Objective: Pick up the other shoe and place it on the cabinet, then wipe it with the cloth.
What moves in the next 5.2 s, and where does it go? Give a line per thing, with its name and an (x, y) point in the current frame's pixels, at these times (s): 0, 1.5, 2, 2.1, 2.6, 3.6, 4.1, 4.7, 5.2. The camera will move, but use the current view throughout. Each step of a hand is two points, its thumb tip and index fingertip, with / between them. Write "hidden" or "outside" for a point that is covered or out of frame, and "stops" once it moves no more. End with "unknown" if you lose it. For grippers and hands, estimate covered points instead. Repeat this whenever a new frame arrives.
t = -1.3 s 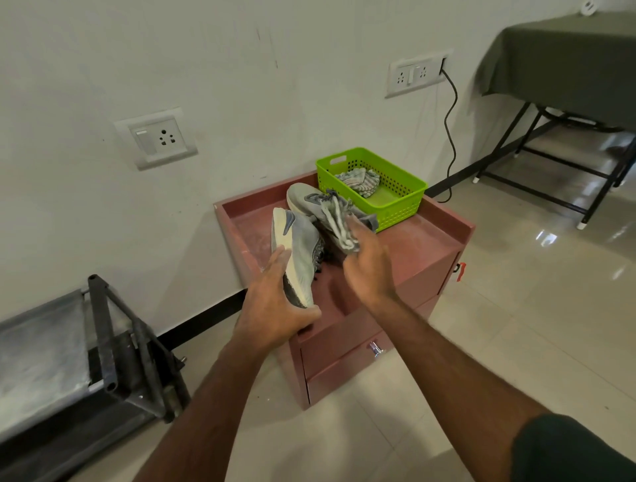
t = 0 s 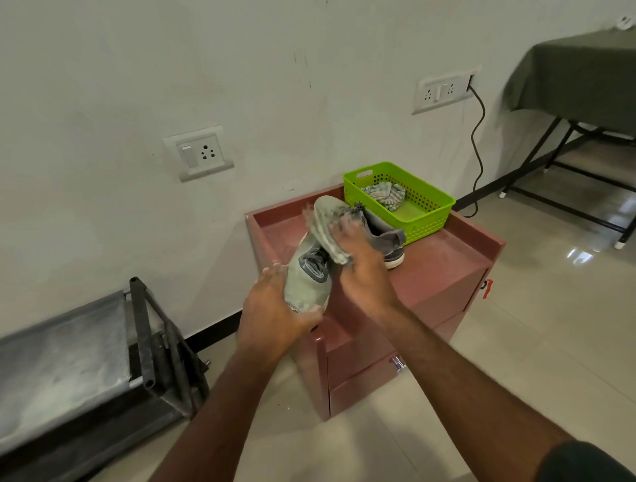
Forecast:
grey sneaker: (309, 273) (328, 262) (310, 273) (318, 269) (298, 280) (304, 285) (314, 275) (338, 286) (345, 282)
checked cloth: (329, 232) (369, 243) (361, 268) (360, 265) (327, 268) (343, 276) (347, 272) (378, 258) (385, 279)
left hand: (324, 309)/(295, 271) (316, 315)/(308, 284) (301, 343)/(295, 277) (328, 338)/(319, 271) (294, 322)/(308, 299) (291, 323)/(312, 310) (281, 303)/(298, 284) (356, 344)/(332, 263) (359, 327)/(321, 265)
right hand: (347, 273)/(326, 237) (372, 265)/(365, 241) (337, 278)/(343, 268) (335, 279)/(340, 269) (355, 295)/(325, 270) (360, 288)/(342, 273) (353, 302)/(343, 255) (347, 272)/(355, 270) (366, 284)/(368, 284)

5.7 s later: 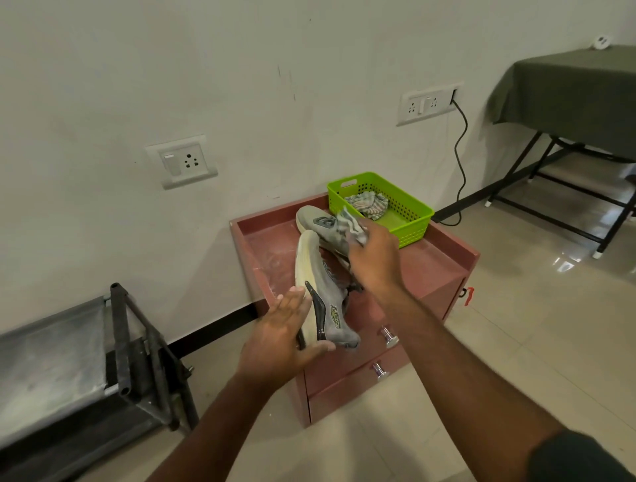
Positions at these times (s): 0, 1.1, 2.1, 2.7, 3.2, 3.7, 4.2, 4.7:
grey sneaker: (320, 291) (317, 291) (321, 298) (323, 290) (330, 281) (312, 256) (293, 254) (258, 256)
checked cloth: (352, 229) (351, 308) (373, 301) (354, 298) (391, 241) (333, 265) (305, 240) (299, 271)
left hand: (332, 341)/(307, 294) (329, 356)/(299, 299) (315, 360)/(312, 298) (324, 333)/(315, 260) (320, 316)/(313, 249) (318, 283)/(287, 227) (301, 266)/(273, 229) (282, 288)/(225, 273)
right hand: (352, 236)/(349, 223) (357, 315)/(336, 303) (370, 335)/(350, 317) (344, 330)/(348, 311) (396, 262)/(398, 233) (349, 318)/(320, 287) (314, 287)/(290, 242) (319, 311)/(296, 273)

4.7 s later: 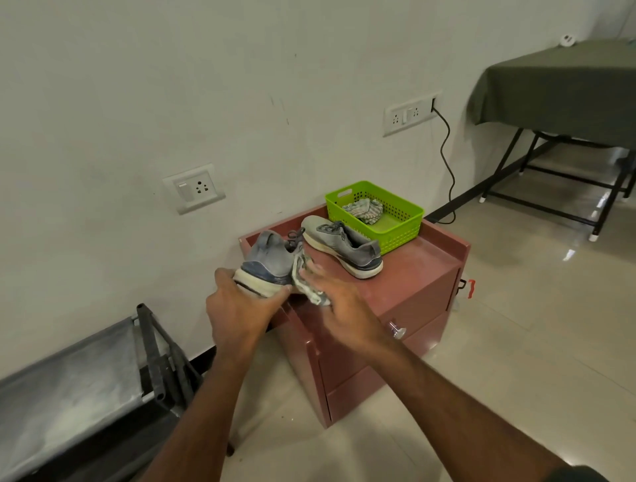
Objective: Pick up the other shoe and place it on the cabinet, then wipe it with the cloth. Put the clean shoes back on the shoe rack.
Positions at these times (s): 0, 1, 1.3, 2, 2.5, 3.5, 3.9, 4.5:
grey sneaker: (270, 261) (308, 266) (303, 265) (305, 262) (306, 259) (62, 385) (63, 385) (70, 408)
grey sneaker: (342, 244) (342, 244) (342, 244) (341, 243) (336, 243) (99, 365) (102, 360) (110, 363)
checked cloth: (307, 278) (353, 301) (350, 297) (401, 276) stops
left hand: (293, 287)/(243, 279) (328, 304)/(314, 302) (322, 294)/(310, 298) (338, 290)/(320, 261) (326, 285)/(321, 275) (39, 452)/(16, 447) (49, 456)/(24, 450) (183, 353)/(178, 348)
right hand: (328, 306)/(305, 274) (363, 294)/(356, 290) (362, 294)/(354, 284) (356, 278)/(359, 241) (350, 266)/(358, 255) (88, 395)/(90, 379) (87, 403)/(81, 385) (228, 350)/(215, 344)

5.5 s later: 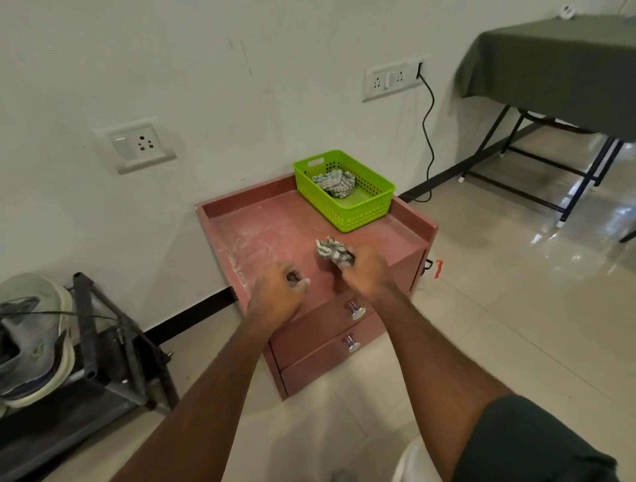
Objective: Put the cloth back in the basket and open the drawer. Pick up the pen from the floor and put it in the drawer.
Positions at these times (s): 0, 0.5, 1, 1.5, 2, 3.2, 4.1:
checked cloth: (335, 252) (342, 177) (339, 192) (339, 192) (339, 192) (339, 192) hidden
red cabinet drawer: (353, 309) (353, 309) (353, 309) (351, 309) (371, 331) (386, 375) (262, 443)
left hand: (306, 281)/(301, 286) (300, 240)/(295, 244) (318, 296)/(314, 297) (295, 353)/(295, 313) (284, 361)/(292, 330) outside/(252, 420) outside
right hand: (341, 265)/(338, 256) (357, 190)/(351, 176) (354, 279)/(353, 275) (346, 331)/(352, 315) (328, 373)/(330, 361) (319, 457)/(330, 435) outside

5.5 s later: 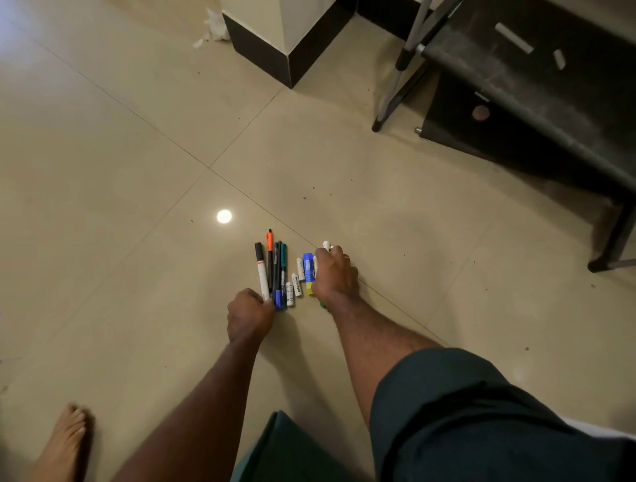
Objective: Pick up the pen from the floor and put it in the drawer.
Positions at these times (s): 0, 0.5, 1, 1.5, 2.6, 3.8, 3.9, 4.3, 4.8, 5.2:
white marker with black cap: (261, 270) (259, 269) (264, 274) (265, 274) (411, 143) outside outside outside outside outside
pair of small white batteries: (293, 289) (293, 289) (288, 287) (290, 285) (452, 152) outside outside outside outside outside
left hand: (272, 299)/(262, 301) (265, 292)/(260, 292) (268, 298)/(265, 301) (268, 298)/(264, 299) (407, 175)/(406, 177) outside outside outside outside unknown
right hand: (322, 279)/(317, 260) (317, 272)/(319, 252) (294, 292)/(297, 275) (291, 292)/(300, 281) (463, 154)/(478, 155) outside outside outside outside outside

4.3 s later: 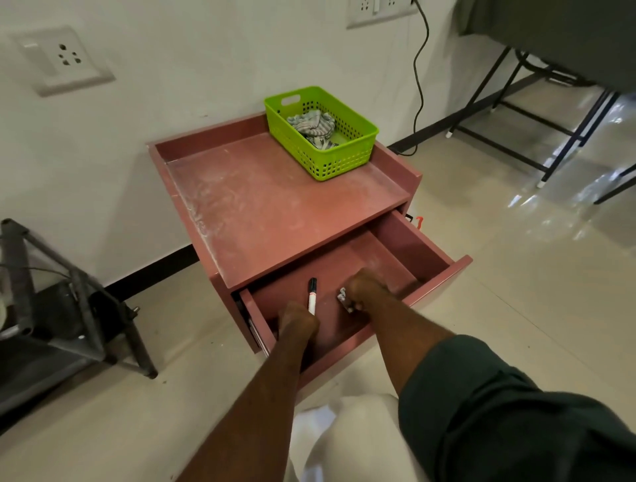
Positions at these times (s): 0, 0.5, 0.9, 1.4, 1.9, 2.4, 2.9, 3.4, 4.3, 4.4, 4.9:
black pen with orange cap: outside outside outside outside outside outside outside outside (319, 290) (314, 291) (321, 323)
pen with teal cap: outside outside outside outside outside outside outside outside (339, 277) (337, 285) (342, 320)
left hand: (311, 326)/(302, 320) (273, 296)/(268, 315) outside outside outside outside outside outside (301, 307)/(298, 304) (300, 305)/(296, 302) (286, 296)/(274, 314)
right hand: (345, 306)/(353, 304) (311, 302)/(320, 298) outside outside outside outside outside outside (355, 291)/(354, 292) (348, 297)/(352, 301) (314, 310)/(323, 310)

